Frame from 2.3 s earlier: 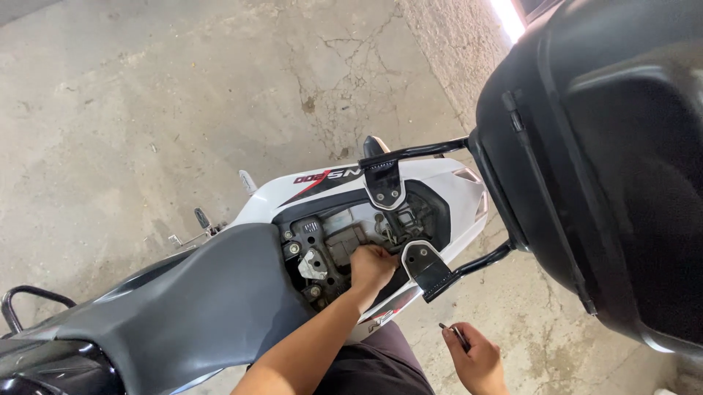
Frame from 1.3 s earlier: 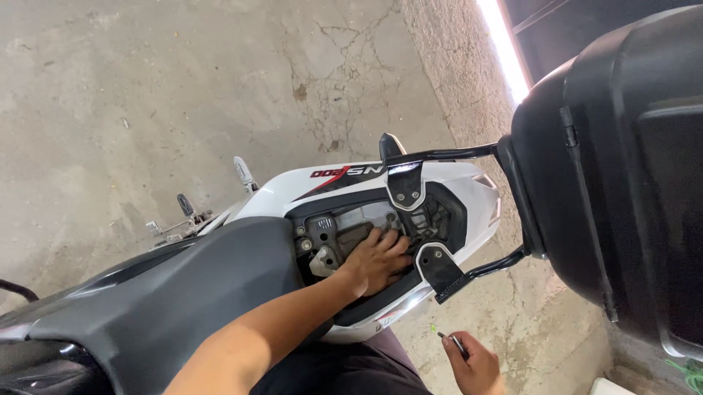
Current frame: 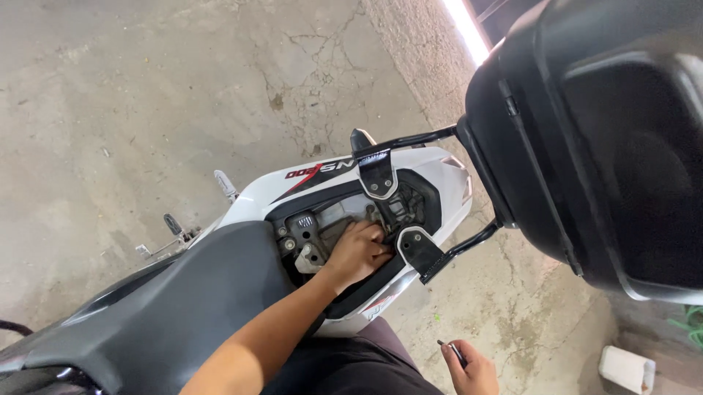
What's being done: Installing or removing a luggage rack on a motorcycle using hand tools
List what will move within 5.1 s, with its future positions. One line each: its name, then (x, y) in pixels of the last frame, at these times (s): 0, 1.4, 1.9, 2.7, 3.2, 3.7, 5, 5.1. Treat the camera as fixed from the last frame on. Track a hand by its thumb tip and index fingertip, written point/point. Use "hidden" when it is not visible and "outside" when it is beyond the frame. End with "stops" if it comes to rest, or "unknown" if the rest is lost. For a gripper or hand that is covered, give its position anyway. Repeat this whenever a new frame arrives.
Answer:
silver L-shaped hex key: (455, 351) (430, 330) (431, 311) (325, 337) (404, 304) (430, 297) (428, 311) (428, 311)
short dark bolt: hidden (276, 265) (188, 330) stops
silver-headed bolt: hidden hidden hidden (308, 336) (207, 321) (193, 310) (177, 319) (177, 319)
left hand: (392, 257)/(385, 256) (263, 279)/(274, 267) (191, 333)/(189, 320) (293, 350)/(302, 336) (207, 325)/(198, 318) (153, 334)/(162, 301) (163, 323)/(179, 305) (160, 326)/(177, 306)
right hand: (445, 349)/(447, 358) (422, 327)/(422, 338) (422, 313)/(424, 314) (310, 347)/(314, 343) (400, 306)/(390, 305) (429, 299)/(420, 290) (422, 316)/(416, 308) (423, 316)/(417, 307)

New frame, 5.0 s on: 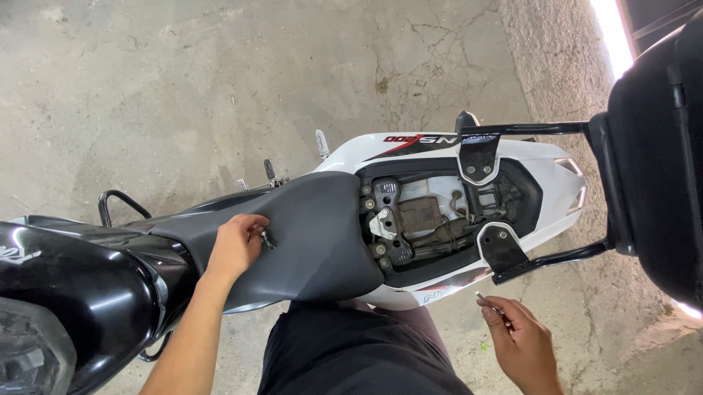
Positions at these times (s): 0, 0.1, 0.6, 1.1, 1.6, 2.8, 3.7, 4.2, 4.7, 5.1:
silver L-shaped hex key: (494, 308) (494, 308) (494, 287) (509, 247) (495, 222) (492, 230) (486, 234) (493, 233) hidden hidden
left hand: (253, 234)/(267, 225) (250, 236)/(266, 226) (300, 216)/(291, 201) (497, 235)/(494, 237) (465, 207)/(488, 214) (469, 221)/(478, 227) (477, 239)/(476, 239) (493, 243)/(482, 237) (510, 238)/(480, 242) (519, 231)/(488, 248)
right hand: (487, 310)/(480, 302) (488, 310)/(482, 302) (499, 294)/(494, 284) (506, 266)/(535, 248) (506, 314)/(516, 300) (509, 246)/(513, 237) (498, 240)/(491, 237) (500, 240)/(495, 236) (548, 343)/(538, 328) (588, 343)/(577, 336)

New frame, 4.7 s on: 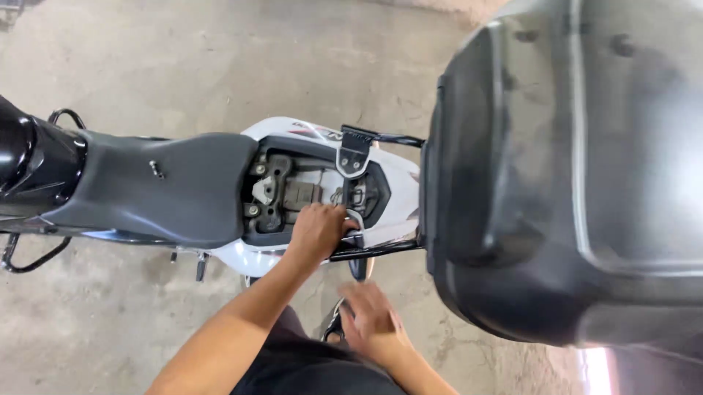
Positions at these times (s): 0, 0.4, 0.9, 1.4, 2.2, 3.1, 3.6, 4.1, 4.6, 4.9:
silver L-shaped hex key: hidden hidden hidden (353, 222) (369, 243) (370, 245) (346, 203) (364, 215) (358, 218) (354, 220)
left hand: (359, 224)/(337, 224) (365, 217)/(341, 230) (358, 216)/(340, 230) (362, 218)/(341, 230) (358, 222)/(359, 227) (361, 223)/(358, 217) (337, 207)/(342, 214) (354, 214)/(355, 217) (351, 212)/(354, 219) (349, 214)/(358, 220)
right hand: (345, 309)/(342, 293) (414, 361)/(407, 354) (403, 356)/(399, 350) (415, 352)/(409, 346) (407, 339)/(403, 333) (308, 337)/(311, 331) (342, 342)/(343, 339) (349, 352)/(350, 348) (348, 352)/(349, 348) (349, 358)/(349, 354)

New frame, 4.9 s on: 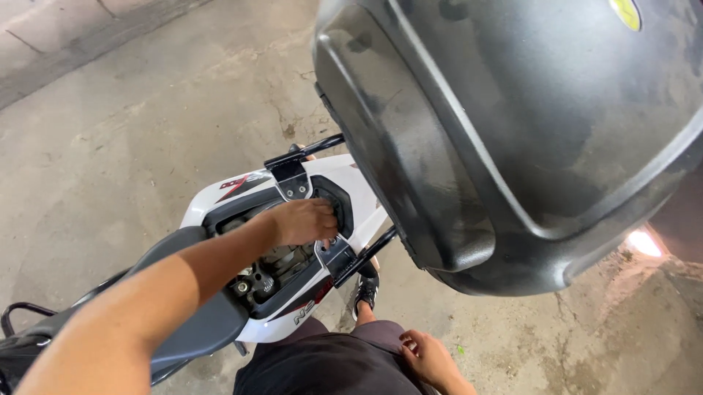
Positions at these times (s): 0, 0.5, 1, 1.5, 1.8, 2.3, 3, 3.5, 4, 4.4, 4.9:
silver L-shaped hex key: (328, 240) (319, 243) (324, 250) (328, 272) (351, 260) (355, 238) (332, 234) (324, 238) (321, 246) (331, 273) (345, 270)
left hand: (320, 239)/(331, 238) (329, 243)/(323, 258) (320, 250)/(323, 249) (322, 263)/(325, 259) (343, 257)/(340, 253) (358, 245)/(338, 245) (334, 247)/(347, 219) (330, 250)/(331, 226) (329, 241)/(335, 278) (317, 261)/(333, 242) (348, 269)/(337, 256)
right hand: (402, 348)/(400, 344) (400, 342)/(398, 337) (384, 317)/(383, 313) (386, 320)/(385, 316) (393, 325)/(392, 321) (396, 325)/(395, 321) (399, 320)/(399, 317) (399, 331)/(400, 325) (402, 329)/(401, 326) (407, 326)/(407, 325) (411, 329)/(412, 328)

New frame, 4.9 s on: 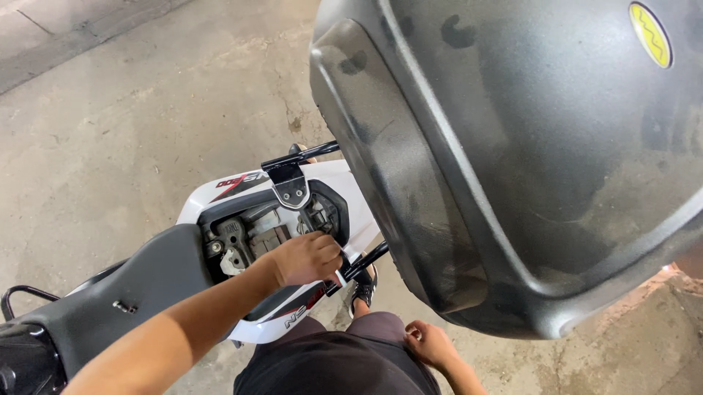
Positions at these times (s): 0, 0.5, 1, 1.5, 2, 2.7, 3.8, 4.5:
silver L-shaped hex key: (341, 276) (351, 232) (335, 242) (316, 253) (322, 257) (332, 281) (325, 236) (325, 256)
left hand: (344, 276)/(334, 262) (356, 237)/(336, 251) (335, 245)/(340, 229) (335, 251)/(306, 263) (323, 260)/(323, 286) (338, 290)/(332, 269) (331, 247)/(331, 226) (321, 261)/(342, 275)
right hand: (406, 335)/(407, 334) (409, 340)/(410, 339) (413, 339)/(413, 338) (413, 343)/(414, 343) (390, 324)/(391, 324) (398, 334)/(400, 333) (416, 350)/(417, 349) (401, 341)/(403, 340)

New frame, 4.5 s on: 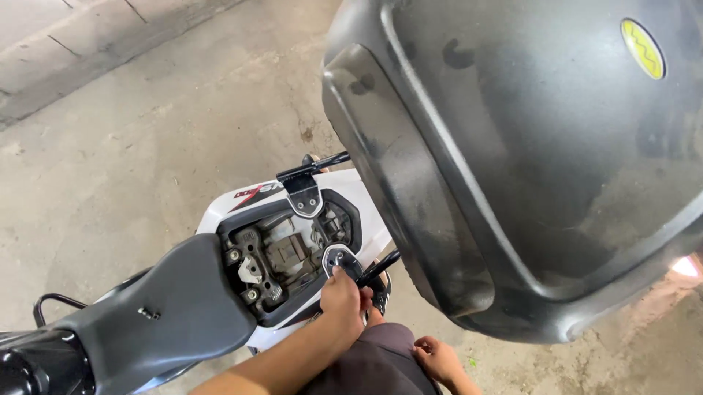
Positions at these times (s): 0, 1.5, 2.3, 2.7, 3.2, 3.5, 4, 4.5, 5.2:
silver L-shaped hex key: (336, 266) hidden (333, 271) (334, 279) (366, 273) (355, 264) (338, 250) (330, 261) (329, 268)
left hand: (332, 271)/(353, 284) (345, 227)/(353, 222) (337, 274)/(337, 301) (339, 299)/(329, 285) (372, 289)/(357, 273) (355, 225)/(341, 229) (340, 258)/(346, 235) (338, 256)/(326, 279) (321, 294)/(329, 277)
right hand: (415, 350)/(417, 349) (433, 357)/(430, 358) (434, 359)/(431, 361) (431, 345)/(427, 349) (440, 339)/(436, 341) (443, 341)/(439, 343) (456, 359)/(454, 361) (446, 330)/(442, 331) (436, 316)/(434, 319)

